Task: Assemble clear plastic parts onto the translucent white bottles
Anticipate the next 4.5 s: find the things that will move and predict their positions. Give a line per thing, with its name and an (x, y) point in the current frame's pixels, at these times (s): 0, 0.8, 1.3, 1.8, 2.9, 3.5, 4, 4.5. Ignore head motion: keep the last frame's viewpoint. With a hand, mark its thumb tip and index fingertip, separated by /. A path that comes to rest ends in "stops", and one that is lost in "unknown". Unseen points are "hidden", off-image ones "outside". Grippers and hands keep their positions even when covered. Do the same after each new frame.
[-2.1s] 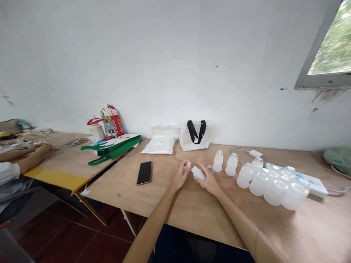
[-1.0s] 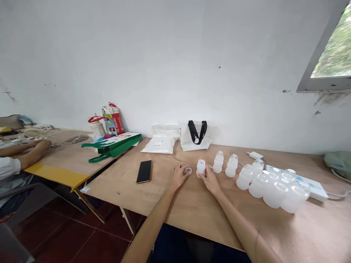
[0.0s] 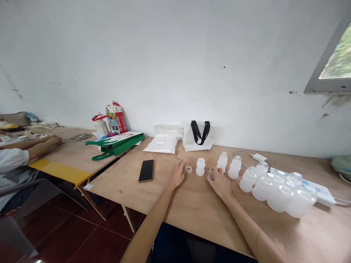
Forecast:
translucent white bottle: (200, 167) (200, 167) (200, 159) (193, 155) stops
translucent white bottle: (222, 164) (222, 164) (222, 164) (222, 164) (220, 162) (203, 180) (202, 175) (209, 173)
clear plastic dome cap: (212, 175) (208, 197) (196, 200) (207, 174) (207, 171) stops
clear plastic dome cap: (224, 156) (224, 156) (224, 156) (224, 156) hidden (197, 173) (195, 170) (202, 166)
left hand: (181, 174)/(188, 163) (196, 172)/(195, 163) (201, 159)/(202, 155) (189, 151)/(183, 145) (191, 168)/(190, 164) (197, 174)/(198, 170) (200, 168)/(199, 170) (205, 160)/(204, 164)
right hand: (209, 175)/(211, 172) (216, 181)/(207, 170) (199, 208)/(191, 198) (207, 177)/(205, 171) (217, 161)/(218, 153) (201, 179)/(199, 176) unknown

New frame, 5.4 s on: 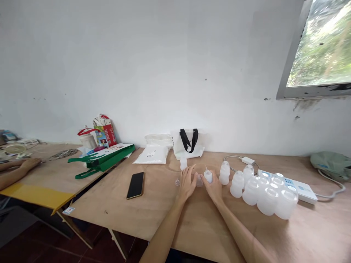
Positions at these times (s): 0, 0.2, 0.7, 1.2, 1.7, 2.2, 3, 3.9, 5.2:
translucent white bottle: (208, 177) (204, 185) (200, 182) (202, 180) (201, 181) (200, 181) (201, 183) (198, 183) (208, 173)
white plastic screw ring: (207, 174) (201, 179) (197, 177) (199, 176) (198, 176) (196, 177) (170, 176) (172, 180) hidden
left hand: (197, 173)/(197, 166) (202, 177)/(205, 172) (199, 174)/(201, 175) (199, 175)/(198, 167) (198, 174)/(201, 176) (195, 174)/(199, 175) (175, 172)/(175, 175) (176, 178)/(177, 173) (187, 184)/(191, 184)
right hand: (202, 175)/(205, 175) (198, 182)/(198, 178) (198, 182)/(199, 180) (199, 181)/(200, 179) (199, 181)/(201, 179) (198, 182)/(200, 179) (196, 182)/(199, 182) (193, 185)/(197, 181) (206, 173)/(210, 166)

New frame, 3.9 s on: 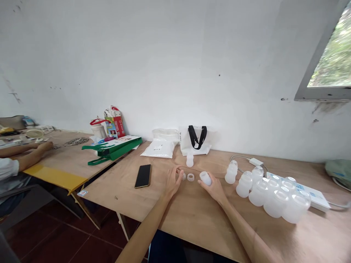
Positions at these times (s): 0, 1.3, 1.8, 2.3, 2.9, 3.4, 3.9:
translucent white bottle: (206, 178) (216, 170) (200, 161) stops
translucent white bottle: (231, 173) (231, 173) (231, 173) (231, 173) (216, 180) (204, 196) (200, 195)
clear plastic dome cap: (234, 164) (234, 164) (234, 164) (234, 164) (217, 171) (200, 178) (192, 180)
left hand: (183, 172)/(183, 167) (193, 179)/(196, 179) (188, 173)/(189, 168) (186, 172)/(182, 166) (191, 180)/(191, 178) (195, 182)/(194, 183) (196, 182)/(192, 179)
right hand: (199, 180)/(202, 177) (212, 170)/(216, 164) (201, 166)/(200, 163) (213, 160)/(210, 155) (208, 172)/(209, 164) (193, 181)/(194, 171) (194, 191)/(193, 177)

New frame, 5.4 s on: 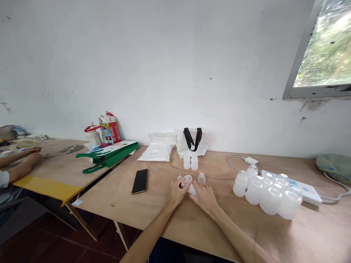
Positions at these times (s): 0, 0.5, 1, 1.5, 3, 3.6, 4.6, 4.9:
translucent white bottle: hidden (193, 191) (208, 185) (211, 181) (203, 183) stops
clear plastic dome cap: (184, 183) (180, 180) (185, 167) (202, 176) stops
white plastic screw ring: hidden (191, 187) (208, 181) (211, 176) (200, 179) (202, 177) (199, 177) (188, 173)
left hand: (190, 181)/(184, 189) (182, 173)/(183, 179) (193, 166)/(190, 162) (198, 175)/(199, 166) (200, 176)/(203, 180) (200, 177)/(202, 175) (197, 176)/(199, 178) (193, 171)/(194, 173)

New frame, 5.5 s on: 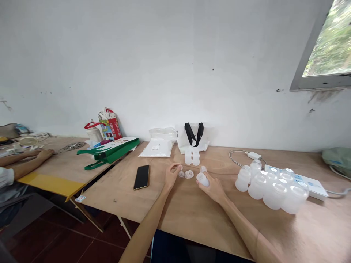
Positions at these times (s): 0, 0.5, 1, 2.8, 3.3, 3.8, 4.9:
translucent white bottle: (203, 180) (203, 179) (203, 180) (207, 160) stops
translucent white bottle: (243, 180) (243, 180) (243, 180) (243, 180) (227, 173) (210, 166) (194, 178)
white plastic screw ring: (175, 169) (178, 173) (178, 173) hidden (183, 189) stops
clear plastic dome cap: (246, 170) (246, 170) (246, 170) (246, 170) (221, 162) (196, 154) (184, 167)
left hand: (180, 165)/(180, 166) (182, 171)/(182, 171) (181, 170)/(180, 169) (196, 177)/(198, 170) unknown
right hand: (199, 181)/(200, 179) (199, 181)/(200, 178) (199, 181)/(201, 179) (207, 167)/(209, 158) unknown

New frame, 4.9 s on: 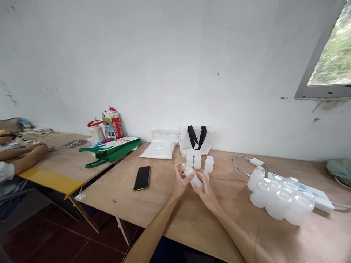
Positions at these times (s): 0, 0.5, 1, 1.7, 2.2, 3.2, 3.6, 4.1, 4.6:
translucent white bottle: (196, 182) (205, 187) (205, 186) (204, 185) (210, 194) (224, 177) (224, 178) (226, 177) (210, 191)
clear plastic dome cap: (186, 170) (190, 175) (192, 178) (192, 176) (195, 176) (204, 173) (206, 172) (217, 173) (218, 173)
left hand: (193, 173)/(184, 164) (200, 177)/(195, 173) (202, 182)/(199, 177) (198, 173)/(195, 178) (201, 171)/(201, 179) unknown
right hand: (194, 184)/(194, 173) (201, 188)/(199, 182) (201, 187)/(200, 183) (199, 185)/(199, 181) (203, 183)/(199, 185) (222, 172)/(225, 168) (222, 171)/(224, 169) (224, 171)/(227, 167) (203, 183)/(201, 177)

